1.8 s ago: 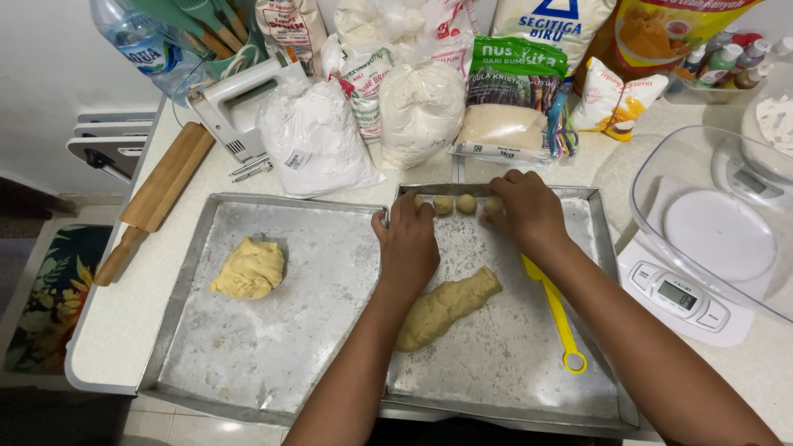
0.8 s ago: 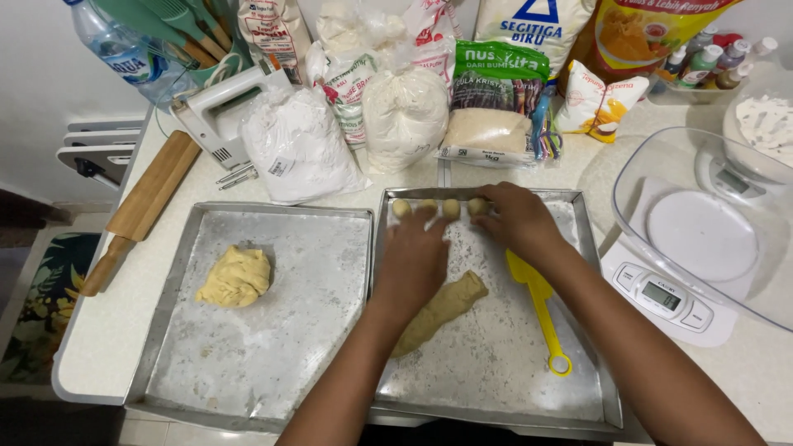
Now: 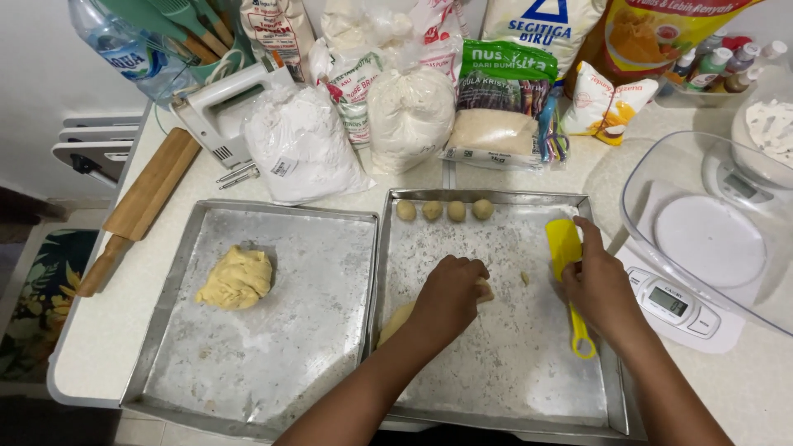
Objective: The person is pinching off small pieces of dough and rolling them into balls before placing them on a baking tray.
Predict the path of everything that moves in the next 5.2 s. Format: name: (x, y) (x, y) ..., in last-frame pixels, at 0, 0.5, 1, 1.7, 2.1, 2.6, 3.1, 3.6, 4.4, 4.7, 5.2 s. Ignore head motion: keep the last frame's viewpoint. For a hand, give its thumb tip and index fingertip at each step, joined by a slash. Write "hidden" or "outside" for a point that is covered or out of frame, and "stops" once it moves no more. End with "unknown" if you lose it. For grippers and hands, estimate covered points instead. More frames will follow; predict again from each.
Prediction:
yellow plastic spatula: (570, 275) (567, 267) (567, 267) (557, 269) (578, 277) (578, 277) (578, 277) (555, 270) (484, 277) (471, 262) (474, 252)
long log of dough: (403, 318) (398, 318) (472, 302) (403, 322) (437, 304) (437, 304) (437, 304) (434, 309) (405, 320) stops
left hand: (483, 291)/(483, 280) (484, 282)/(480, 277) (481, 275)/(484, 262) (463, 310)/(471, 286) (473, 287)/(471, 257) (489, 300)/(481, 283) (491, 291)/(488, 269) (488, 291)/(482, 290) (490, 294)/(477, 301) (483, 287)/(472, 303) (491, 299)/(481, 291)
right hand: (570, 272)/(578, 223) (527, 277)/(518, 268) (498, 286)/(481, 273) (541, 275)/(535, 249) (482, 304)/(470, 258) (499, 270)/(487, 266) (505, 272)/(492, 271) (553, 269)/(569, 243) (505, 293)/(503, 268) (498, 285)/(485, 271) (484, 254)/(481, 252)

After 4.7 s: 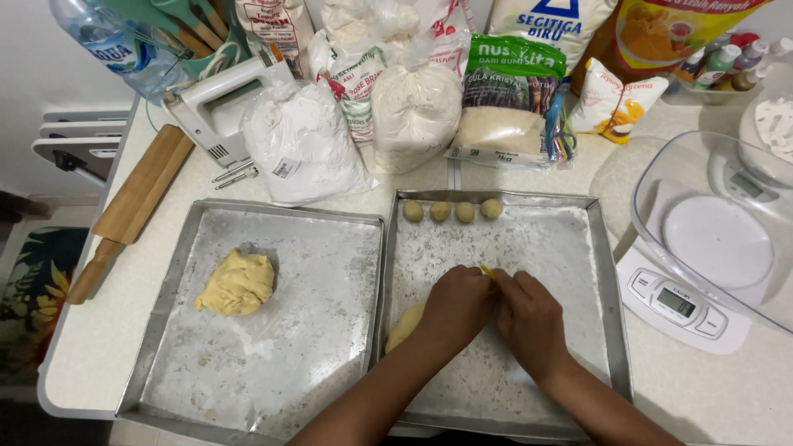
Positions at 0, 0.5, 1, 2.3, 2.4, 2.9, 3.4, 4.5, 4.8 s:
yellow plastic spatula: (488, 271) (491, 261) (586, 311) (597, 326) stops
long log of dough: (408, 322) (410, 325) (445, 312) (442, 318) (441, 317) (442, 316) (439, 317) (428, 289) (405, 317)
small piece of dough: hidden hidden (718, 237) (718, 237) (718, 237) (718, 237) (718, 237) (710, 230) (546, 263)
left hand: (490, 289)/(479, 306) (501, 303)/(489, 295) (501, 304)/(484, 297) (507, 298)/(505, 284) (507, 298)/(506, 282) (503, 305)/(497, 280) (509, 312)/(496, 279) (462, 256)/(458, 243) (502, 271)/(487, 243)
right hand: (506, 288)/(494, 274) (492, 256)/(489, 254) (547, 255)/(552, 225) (755, 231)/(749, 217) outside (542, 261)/(530, 250) (522, 267)/(512, 255) (703, 244)/(713, 230) (550, 276)/(541, 247)

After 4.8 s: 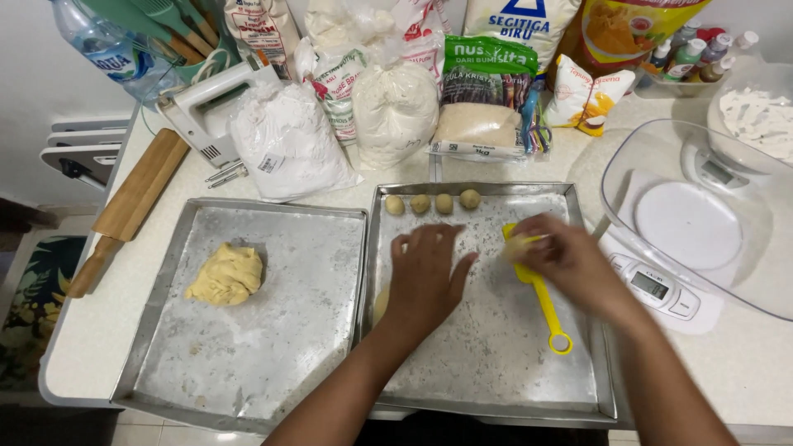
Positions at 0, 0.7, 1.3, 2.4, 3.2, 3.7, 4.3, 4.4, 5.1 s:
long log of dough: (383, 301) (416, 269) (410, 283) (411, 285) (380, 294) stops
small piece of dough: (518, 247) (483, 253) (462, 259) (487, 263) (453, 243) (472, 253) (483, 258) (480, 260) (467, 246)
left hand: (474, 255)/(461, 229) (444, 269)/(444, 249) (442, 276)/(452, 263) (448, 275)/(445, 237) (452, 243)/(452, 238) (482, 272)/(475, 243) (480, 261)/(461, 231) (481, 257)/(461, 218) (451, 236)/(461, 240)
right hand: (521, 258)/(513, 232) (455, 248)/(453, 228) (463, 249)/(457, 248) (483, 268)/(486, 253) (462, 255)/(449, 226) (484, 236)/(476, 239) (483, 233)/(474, 250) (475, 234)/(468, 250) (468, 251)/(472, 233)

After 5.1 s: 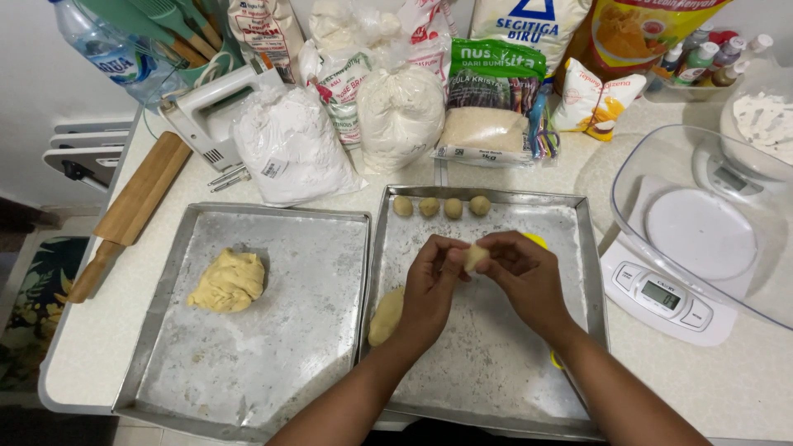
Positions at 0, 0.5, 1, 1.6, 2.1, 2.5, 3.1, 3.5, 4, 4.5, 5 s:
yellow plastic spatula: (537, 243) (537, 243) (537, 243) (537, 243) (537, 243) (529, 291) (481, 263) (501, 273) (512, 290) stops
small piece of dough: (475, 256) (468, 263) (469, 257) (474, 268) (489, 281) (488, 279) (485, 275) (484, 272) (498, 277) (701, 229) (702, 227)
left hand: (459, 247)/(468, 251) (468, 257)/(467, 256) (479, 257)/(477, 244) (482, 269)/(450, 235) (495, 288)/(491, 275) (485, 288)/(483, 285) (482, 285)/(482, 284) (489, 279)/(484, 268) (508, 295)/(477, 227) (465, 270)/(460, 270) (464, 267)/(456, 269)
right hand: (476, 261)/(480, 243) (472, 261)/(468, 242) (479, 256)/(477, 253) (480, 275)/(468, 254) (534, 253)/(545, 232) (514, 273)/(519, 243) (491, 277)/(484, 269) (498, 266)/(502, 250) (501, 283)/(496, 263) (711, 207)/(720, 199) (493, 259)/(487, 251)

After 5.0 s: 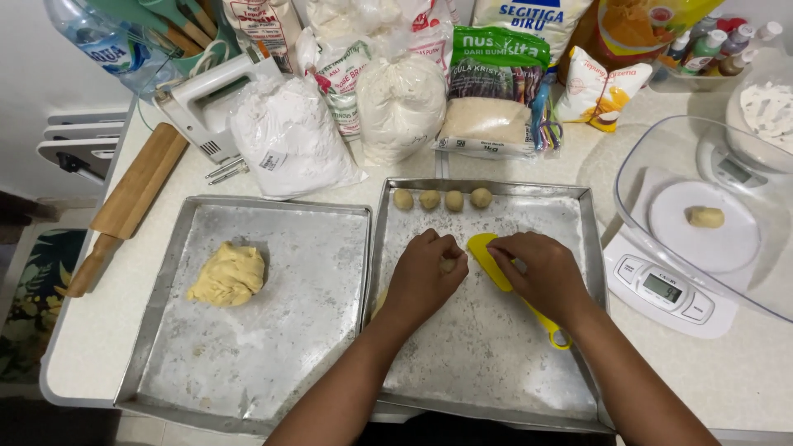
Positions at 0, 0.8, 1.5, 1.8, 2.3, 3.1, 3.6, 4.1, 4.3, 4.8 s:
small piece of dough: (706, 217) (706, 217) (702, 214) (700, 213) (492, 231) (472, 242) (477, 244) (475, 246) (480, 253) (477, 244)
left hand: (464, 258)/(456, 261) (460, 257)/(458, 258) (462, 262)/(464, 255) (458, 254)/(461, 244) (444, 229)/(450, 217) (470, 245)/(459, 234) (471, 250)/(460, 250) (470, 245)/(465, 243) (472, 249)/(471, 246) (472, 246)/(463, 242)
right hand: (494, 251)/(488, 242) (498, 249)/(495, 242) (657, 173)/(651, 158) (681, 214)/(694, 211) (477, 230)/(472, 226) (478, 231)/(470, 222) (480, 244)/(471, 235) (480, 244)/(476, 233) (482, 242)/(482, 234) (473, 249)/(463, 234)

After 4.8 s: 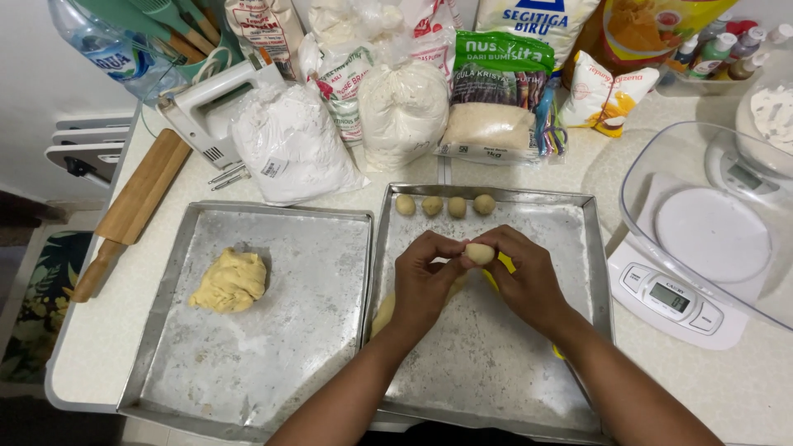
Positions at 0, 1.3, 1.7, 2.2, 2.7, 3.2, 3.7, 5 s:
small piece of dough: (480, 253) (476, 251) (467, 250) (477, 244) (472, 253) (471, 256) (473, 248) (461, 246)
left hand: (474, 254)/(465, 249) (475, 249)/(473, 224) (467, 249)/(458, 249) (469, 251)/(473, 232) (461, 247)/(463, 250) (469, 251)/(473, 253) (471, 247)/(465, 242) (451, 243)/(419, 213)
right hand: (476, 257)/(466, 241) (492, 236)/(470, 235) (473, 259)/(464, 220) (472, 257)/(477, 234) (465, 260)/(467, 235) (473, 253)/(466, 245) (472, 256)/(469, 236) (463, 257)/(458, 245)

